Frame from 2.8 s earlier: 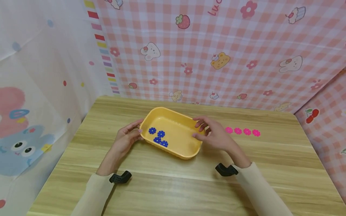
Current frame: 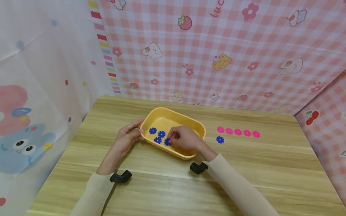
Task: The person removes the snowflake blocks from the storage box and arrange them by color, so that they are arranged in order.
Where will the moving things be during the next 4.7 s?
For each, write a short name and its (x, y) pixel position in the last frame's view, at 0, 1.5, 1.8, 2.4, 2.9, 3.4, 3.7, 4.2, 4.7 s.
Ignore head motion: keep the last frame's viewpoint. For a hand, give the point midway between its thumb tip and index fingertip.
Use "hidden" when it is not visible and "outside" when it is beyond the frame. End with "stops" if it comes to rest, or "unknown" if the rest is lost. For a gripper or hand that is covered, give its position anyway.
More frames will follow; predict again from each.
blue snowflake block: (168, 142) (196, 134) (203, 135) (217, 137) (226, 139) (229, 140) stops
right hand: (170, 139) (197, 133) (203, 134) (216, 135) (226, 137) (229, 138) (230, 138) (230, 132) (220, 127)

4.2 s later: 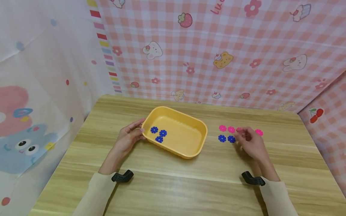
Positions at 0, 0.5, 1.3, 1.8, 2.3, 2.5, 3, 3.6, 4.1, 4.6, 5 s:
blue snowflake block: (163, 133) (163, 133) (163, 133) (163, 133) (163, 133) (163, 133) (163, 133) (163, 133) (165, 133) (171, 129) (176, 127)
right hand: (232, 131) (222, 126) (200, 124) (186, 122) (173, 121) (170, 123) (165, 126) (163, 132) (166, 132) (172, 126) (177, 124)

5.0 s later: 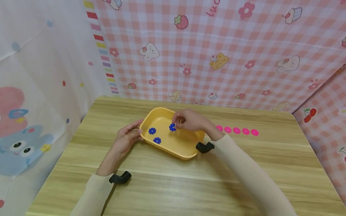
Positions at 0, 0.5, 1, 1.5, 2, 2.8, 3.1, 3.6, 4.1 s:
blue snowflake block: (173, 127) (182, 128) (194, 127) (207, 127) (224, 127) (236, 138) (238, 139) stops
right hand: (174, 125) (183, 126) (195, 126) (207, 126) (222, 126) (235, 136) (237, 138) (238, 138) (236, 131)

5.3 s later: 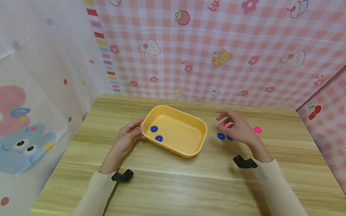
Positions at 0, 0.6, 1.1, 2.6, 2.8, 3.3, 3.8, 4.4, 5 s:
blue snowflake block: (159, 138) (159, 138) (159, 138) (159, 138) (159, 138) (161, 138) (164, 136) (169, 131) (175, 128)
right hand: (212, 119) (194, 117) (181, 119) (159, 135) (159, 137) (162, 136) (165, 132) (169, 128) (176, 125)

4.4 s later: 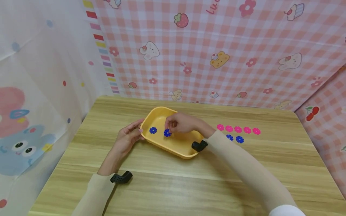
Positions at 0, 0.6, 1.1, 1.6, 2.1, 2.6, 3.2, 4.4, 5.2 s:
blue snowflake block: (168, 133) (174, 130) (182, 128) (190, 129) (203, 128) (218, 127) (233, 129) (249, 141) (249, 141)
right hand: (169, 129) (175, 126) (183, 125) (191, 127) (203, 127) (217, 126) (232, 128) (249, 139) (241, 130)

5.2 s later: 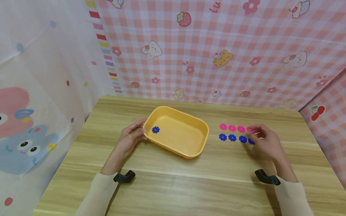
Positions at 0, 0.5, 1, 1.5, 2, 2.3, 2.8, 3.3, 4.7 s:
right hand: (244, 130) (230, 126) (217, 125) (201, 123) (188, 121) (180, 120) (170, 121) (161, 124) (160, 128)

